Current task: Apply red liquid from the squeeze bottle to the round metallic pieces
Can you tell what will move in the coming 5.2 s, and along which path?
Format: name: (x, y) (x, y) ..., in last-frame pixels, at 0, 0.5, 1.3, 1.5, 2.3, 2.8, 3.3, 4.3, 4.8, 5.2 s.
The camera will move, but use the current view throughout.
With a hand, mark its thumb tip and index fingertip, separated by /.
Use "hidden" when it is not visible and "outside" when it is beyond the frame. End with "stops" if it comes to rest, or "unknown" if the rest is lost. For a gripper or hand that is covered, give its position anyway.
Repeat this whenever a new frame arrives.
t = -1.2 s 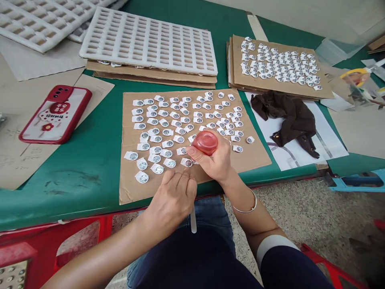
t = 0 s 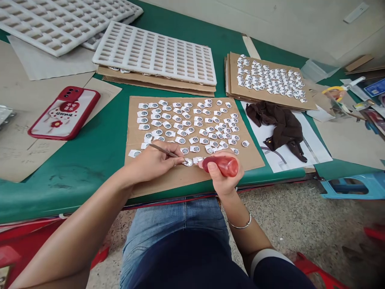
red squeeze bottle: (220, 165) (218, 165) (218, 167) (217, 167) (217, 166) (216, 166) (213, 168) (244, 157) (247, 146) (222, 135)
metal tweezers: (168, 153) (168, 152) (168, 153) (168, 152) (167, 152) (168, 152) (167, 152) (87, 156) (90, 158) (125, 181)
left hand: (185, 159)/(183, 161) (185, 159)/(183, 162) (185, 159)/(184, 161) (184, 159)/(183, 162) (184, 159)/(184, 161) (184, 159)/(183, 161) (184, 159)/(184, 162) (118, 147)/(114, 147) (122, 148)/(118, 148) (154, 168)/(155, 162)
right hand: (208, 163)/(216, 157) (205, 163)/(214, 157) (205, 165)/(213, 158) (205, 165)/(213, 158) (205, 165)/(211, 158) (204, 166)/(210, 158) (201, 167)/(208, 159) (251, 150)/(240, 149) (249, 140)/(246, 134) (217, 130)/(219, 125)

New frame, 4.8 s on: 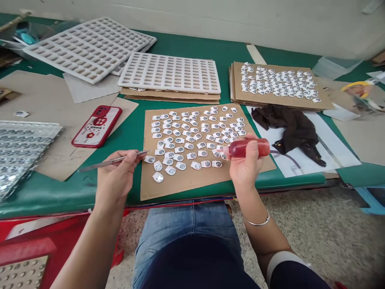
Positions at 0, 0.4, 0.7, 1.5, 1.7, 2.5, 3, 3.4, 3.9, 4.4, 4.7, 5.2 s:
red squeeze bottle: (248, 149) (222, 139) (205, 143) (195, 147) (190, 149) (189, 150) (190, 149) (190, 148) (192, 149) (193, 151) (195, 152) (205, 168)
metal tweezers: (113, 161) (139, 180) (158, 181) (174, 197) (181, 201) (182, 202) (181, 202) (180, 201) (181, 201) (180, 200) (176, 198) (161, 169)
left hand: (137, 153)/(134, 153) (163, 170)/(163, 164) (175, 175)/(177, 170) (179, 181)/(182, 181) (180, 184)/(185, 182) (180, 186)/(185, 184) (179, 185)/(185, 183) (180, 186)/(185, 182) (180, 185)/(185, 182) (180, 184)/(184, 184) (178, 182)/(181, 183) (175, 168)/(176, 171)
right hand: (249, 142)/(247, 137) (216, 135)/(219, 130) (197, 138)/(200, 141) (180, 149)/(187, 145) (175, 154)/(183, 150) (176, 153)/(182, 152) (176, 152)/(183, 150) (176, 150)/(184, 149) (179, 150)/(186, 151) (180, 153)/(187, 151) (182, 156)/(190, 151) (194, 167)/(201, 159)

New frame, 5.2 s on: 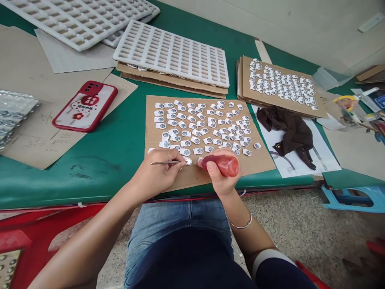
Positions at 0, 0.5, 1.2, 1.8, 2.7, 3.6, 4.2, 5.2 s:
red squeeze bottle: (220, 165) (216, 164) (216, 166) (216, 166) (215, 164) (213, 165) (215, 162) (211, 158)
metal tweezers: (168, 162) (168, 164) (168, 163) (167, 161) (166, 157) (165, 156) (166, 156) (114, 168)
left hand: (184, 163)/(184, 166) (184, 163)/(184, 166) (183, 163)/(184, 167) (183, 162)/(183, 166) (185, 161)/(183, 163) (184, 159)/(183, 163) (184, 159)/(183, 163) (142, 152)/(139, 150)
right hand: (208, 163)/(215, 155) (202, 162)/(211, 155) (202, 164)/(210, 156) (202, 165)/(210, 157) (202, 164)/(208, 157) (198, 165)/(204, 157) (202, 163)/(209, 155) (197, 160)/(204, 152)

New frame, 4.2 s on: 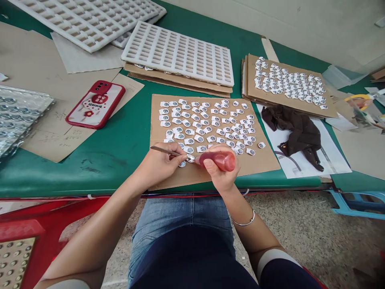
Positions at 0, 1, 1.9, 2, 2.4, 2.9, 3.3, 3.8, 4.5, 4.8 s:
red squeeze bottle: (218, 160) (214, 156) (211, 156) (211, 156) (248, 116) (218, 112) (215, 116) (200, 126) stops
metal tweezers: (170, 153) (121, 162) (115, 160) (115, 160) (140, 167) (173, 170) (177, 173) (191, 182) stops
left hand: (187, 157)/(187, 160) (147, 148)/(145, 146) (140, 146)/(137, 147) (140, 146)/(138, 147) (168, 154)/(168, 149) (185, 160)/(189, 157) (187, 160)/(191, 157) (190, 168)/(194, 166) stops
right hand: (206, 161)/(213, 153) (200, 157)/(207, 149) (198, 155)/(205, 149) (197, 157)/(204, 150) (247, 105)/(238, 110) (213, 102)/(210, 108) (205, 108)/(208, 110) (183, 129)/(192, 125) stops

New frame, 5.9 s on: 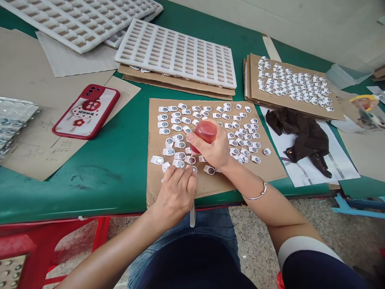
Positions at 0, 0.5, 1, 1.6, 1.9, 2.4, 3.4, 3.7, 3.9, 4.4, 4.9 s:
red squeeze bottle: (203, 135) (204, 135) (203, 137) (253, 133) (237, 167) (225, 163) (223, 164) (223, 164) (222, 165) (223, 162) (222, 161)
metal tweezers: (192, 197) (192, 197) (192, 197) (179, 163) (173, 152) stops
left hand: (191, 183)/(198, 178) (192, 180)/(198, 177) (192, 179)/(197, 177) (191, 163)/(191, 168) (189, 158)/(187, 162) stops
right hand: (186, 137)/(196, 132) (186, 137)/(199, 135) (186, 139)/(197, 134) (234, 132)/(235, 124) (223, 165)/(231, 154) (213, 164)/(219, 155) (210, 165)/(216, 156) (211, 165)/(217, 156) (210, 166)/(216, 156) (211, 163)/(215, 156) (212, 163)/(215, 154)

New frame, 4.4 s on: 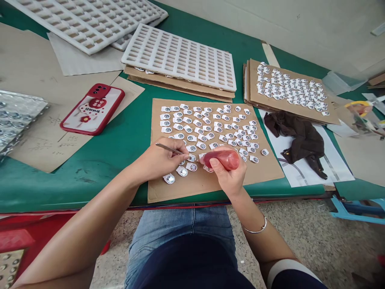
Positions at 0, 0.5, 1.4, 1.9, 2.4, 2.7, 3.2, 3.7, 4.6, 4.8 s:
red squeeze bottle: (222, 159) (222, 158) (218, 159) (218, 159) (278, 95) (235, 107) (228, 114) (220, 118) (203, 128) (203, 128)
metal tweezers: (173, 150) (172, 150) (173, 149) (172, 149) (167, 129) (169, 140) (174, 146) (181, 165) (191, 180) (191, 179)
left hand: (189, 155)/(187, 159) (188, 155)/(187, 159) (188, 155)/(187, 159) (189, 155)/(187, 159) (189, 136)/(187, 136) (191, 141)/(189, 139) (190, 147)/(188, 149) (190, 153)/(190, 158) (192, 164)/(190, 171) (193, 164)/(191, 170)
right hand: (211, 160)/(215, 153) (211, 160)/(214, 151) (208, 161)/(212, 152) (207, 161)/(210, 154) (286, 84)/(264, 89) (231, 94)/(223, 104) (220, 104)/(220, 112) (209, 113)/(211, 116) (188, 130)/(196, 127) (188, 130)/(196, 127)

